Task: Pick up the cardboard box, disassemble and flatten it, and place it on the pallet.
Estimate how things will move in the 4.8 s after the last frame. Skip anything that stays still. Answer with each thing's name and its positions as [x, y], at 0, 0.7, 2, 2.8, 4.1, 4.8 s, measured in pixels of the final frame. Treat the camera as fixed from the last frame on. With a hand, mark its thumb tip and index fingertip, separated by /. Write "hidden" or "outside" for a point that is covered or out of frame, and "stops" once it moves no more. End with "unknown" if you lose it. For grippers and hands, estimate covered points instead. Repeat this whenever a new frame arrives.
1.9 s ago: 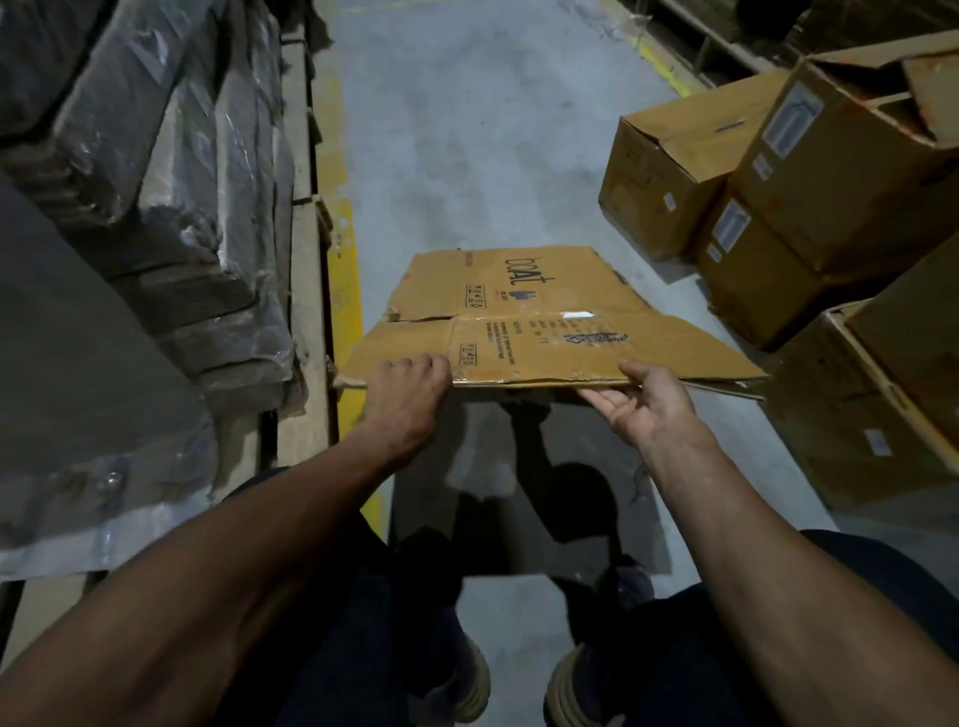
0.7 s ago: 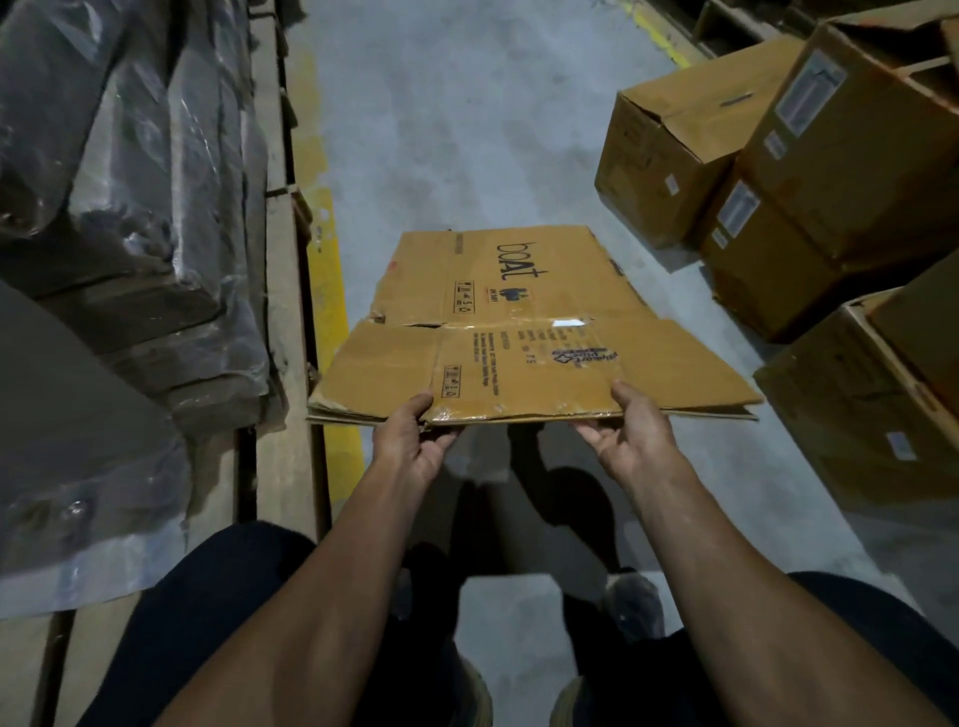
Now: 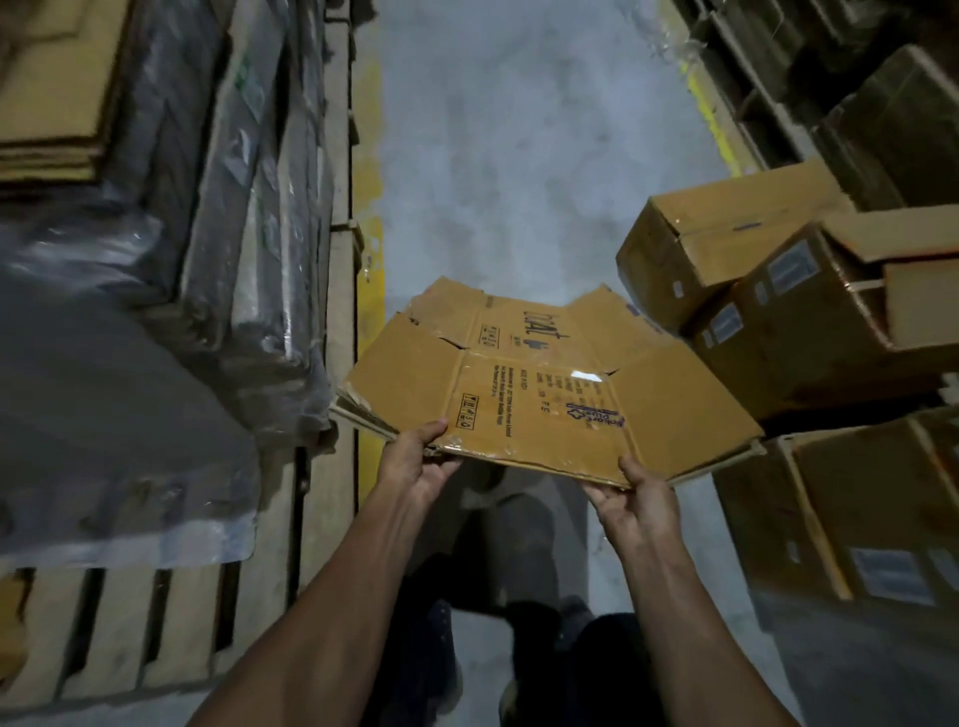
flattened brown boAt carton: [539, 375] [686, 155] hidden outside outside hidden
left hand: [451, 431]/[449, 423] [498, 277]/[501, 264] unknown
right hand: [613, 461]/[615, 447] [787, 320]/[767, 304] outside outside outside [844, 124]/[877, 167]

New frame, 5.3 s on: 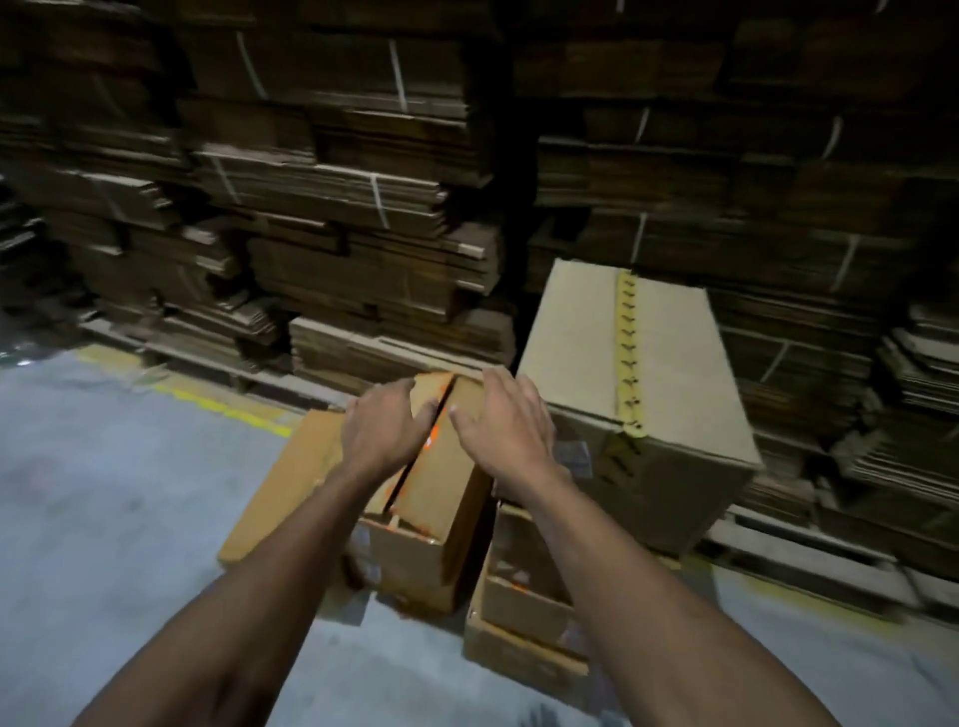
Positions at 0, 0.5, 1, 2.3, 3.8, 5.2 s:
beige cardboard box with yellow tape: [629, 397] [629, 397] [617, 385] [603, 410] outside outside
left hand: [433, 398]/[410, 385] [542, 299]/[523, 298] [581, 315]/[542, 321] [548, 332]/[505, 313] outside outside
right hand: [451, 402]/[487, 362] [606, 316]/[646, 310] [665, 335]/[723, 342] [674, 338]/[748, 331] outside/[353, 600] outside

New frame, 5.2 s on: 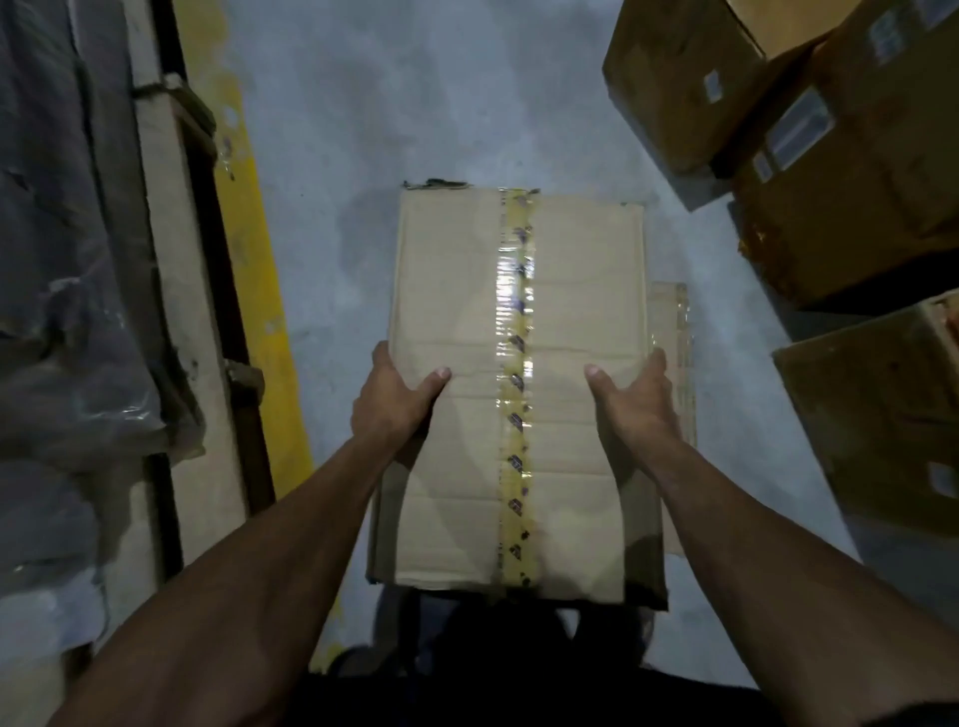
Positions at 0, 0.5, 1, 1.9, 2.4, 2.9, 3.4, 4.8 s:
beige cardboard box with yellow tape: [520, 390] [522, 410] [519, 398] [428, 382] [517, 389] [522, 391] [431, 374] [543, 393]
left hand: [448, 365]/[398, 351] [450, 459]/[396, 442] [443, 481]/[415, 448] [502, 469]/[459, 389] [439, 460]/[383, 429] [455, 477]/[423, 434] [474, 475]/[410, 435] [415, 461]/[406, 462]
right hand: [590, 361]/[658, 345] [595, 461]/[670, 457] [595, 465]/[653, 469] [543, 411]/[527, 402] [621, 476]/[636, 465] [616, 461]/[629, 462] [548, 439]/[551, 438] [676, 431]/[689, 433]

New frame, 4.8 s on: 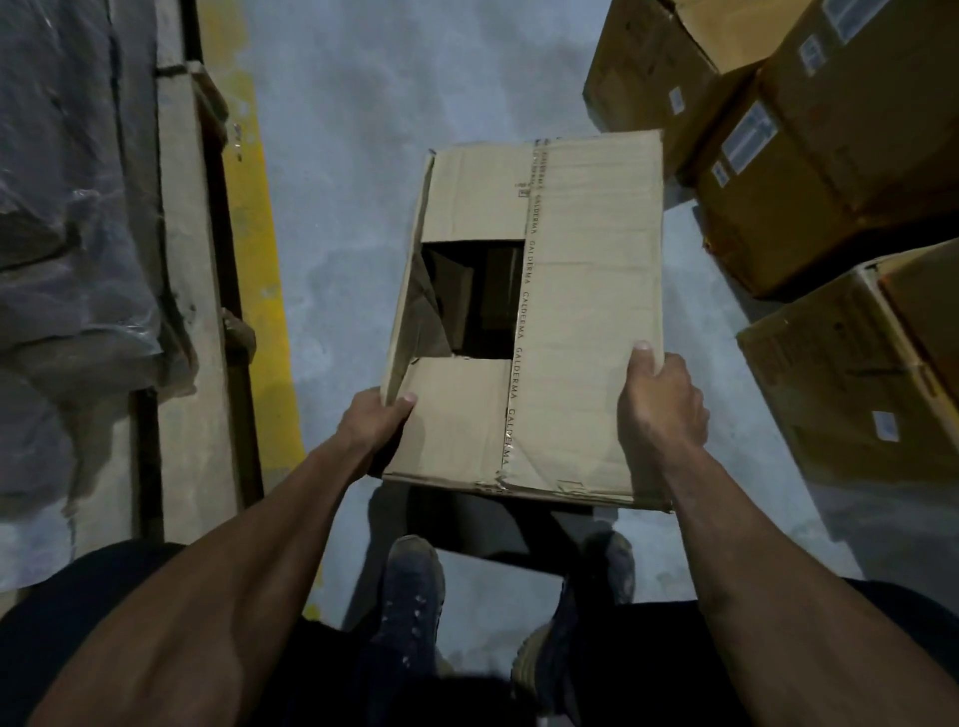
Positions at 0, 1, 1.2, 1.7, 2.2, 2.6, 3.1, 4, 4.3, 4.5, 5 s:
beige cardboard box with yellow tape: [532, 322] [449, 311] [449, 305] [478, 312] [456, 318] [473, 368] [474, 364] [466, 392] [457, 402] [458, 430] [460, 407]
left hand: [409, 393]/[398, 401] [317, 372]/[320, 407] [317, 368]/[322, 403] [315, 373]/[315, 406] [321, 372]/[325, 403] [349, 404]/[320, 437] [348, 358]/[331, 360] [496, 450]/[427, 470] [515, 572]/[485, 550] [527, 646]/[488, 578] [540, 591]/[503, 550]
right hand: [652, 341]/[663, 358] [441, 411]/[470, 408] [461, 398]/[497, 399] [591, 365]/[603, 349] [574, 357]/[588, 377] [598, 441]/[604, 452] [593, 372]/[606, 377] [595, 399]/[601, 409] [594, 419]/[600, 418] [586, 438]/[603, 416] [607, 417]/[618, 401]

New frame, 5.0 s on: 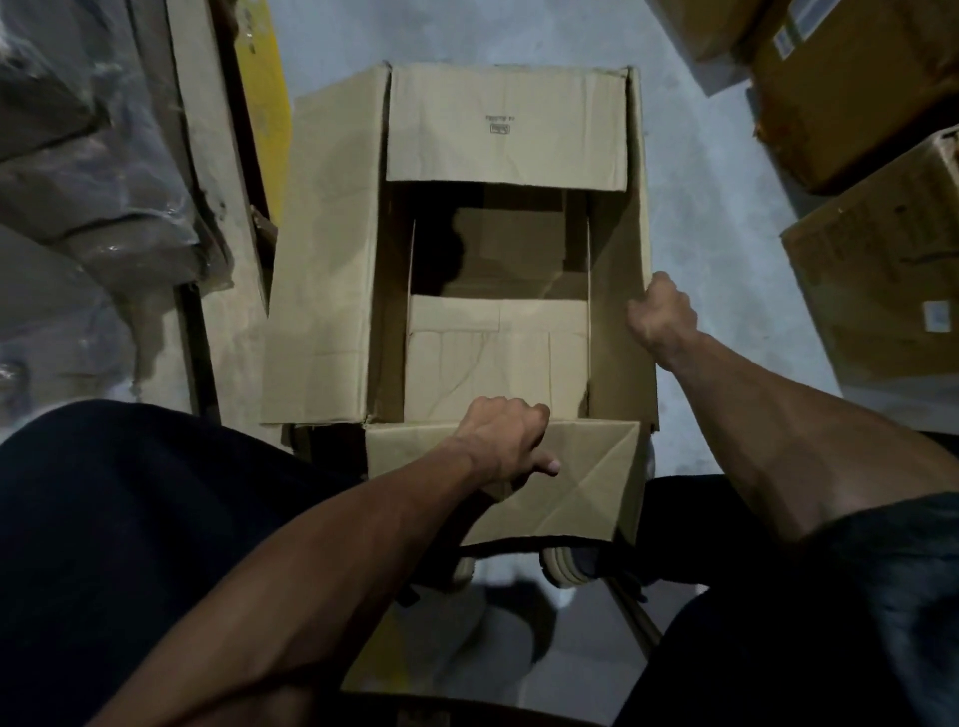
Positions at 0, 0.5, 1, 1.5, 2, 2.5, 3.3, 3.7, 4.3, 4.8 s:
beige cardboard box with yellow tape: [487, 292] [468, 259] [468, 274] [477, 281] [480, 229] [485, 246] [473, 255] [481, 259] [493, 197] [545, 139]
left hand: [563, 457]/[529, 424] [534, 431]/[518, 413] [521, 324]/[497, 339] [467, 140]/[471, 138] outside [496, 88]/[483, 61] [401, 201]/[369, 140] [369, 314]/[349, 307] [343, 241]/[337, 242] [332, 234]/[336, 231]
right hand: [636, 304]/[649, 289] [620, 294]/[628, 274] [614, 276]/[630, 258] [599, 235]/[606, 225] [596, 239]/[605, 230] [596, 241]/[605, 226] [604, 242]/[617, 228] [614, 313]/[619, 306] [660, 248]/[661, 241] [764, 262]/[763, 252]

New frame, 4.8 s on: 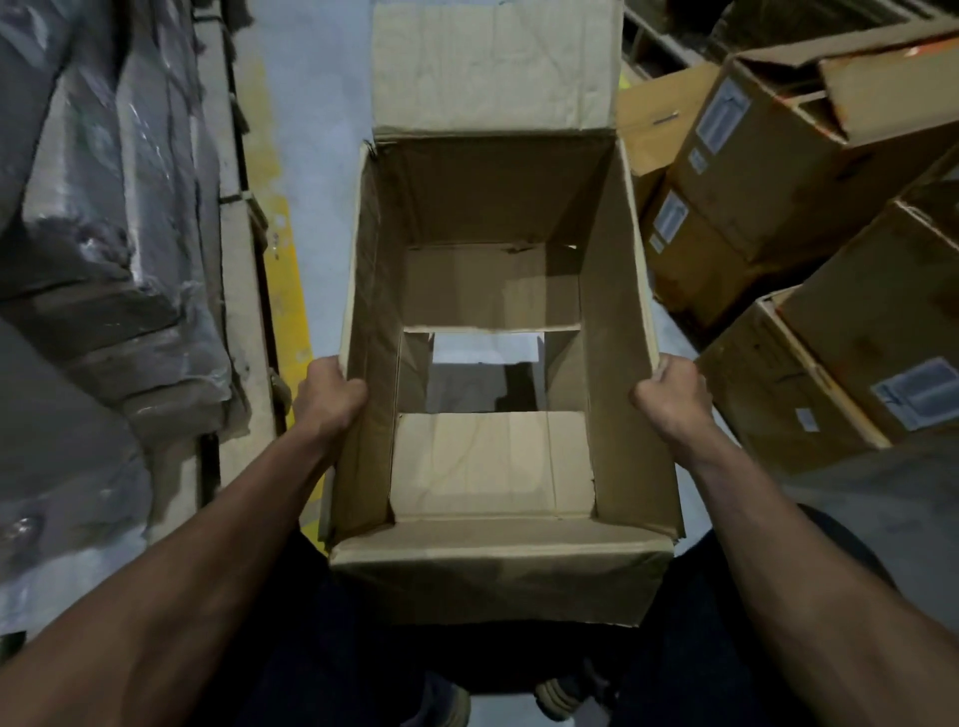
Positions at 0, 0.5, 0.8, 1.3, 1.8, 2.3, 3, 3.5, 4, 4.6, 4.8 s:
beige cardboard box with yellow tape: [494, 322] [504, 321] [483, 316] [475, 330] [493, 321] [544, 317] [617, 387] [639, 397] [582, 327] [498, 262] [497, 228]
left hand: [354, 386]/[356, 385] [527, 449]/[519, 422] [536, 447]/[524, 403] [533, 475]/[509, 481] [414, 358]/[399, 288] [406, 368]/[390, 312] [518, 492]/[542, 422] [637, 490]/[586, 393] [538, 406]/[527, 388] [478, 232]/[471, 238] [458, 194]/[448, 192]
right hand: [643, 387]/[641, 381] [647, 363]/[642, 358] [632, 342]/[636, 331] [626, 340]/[628, 326] [636, 349]/[636, 334] [672, 335]/[674, 322] [674, 343]/[676, 341] [666, 336]/[665, 329] [580, 295]/[596, 272] [603, 370]/[645, 380] [616, 359]/[641, 409]

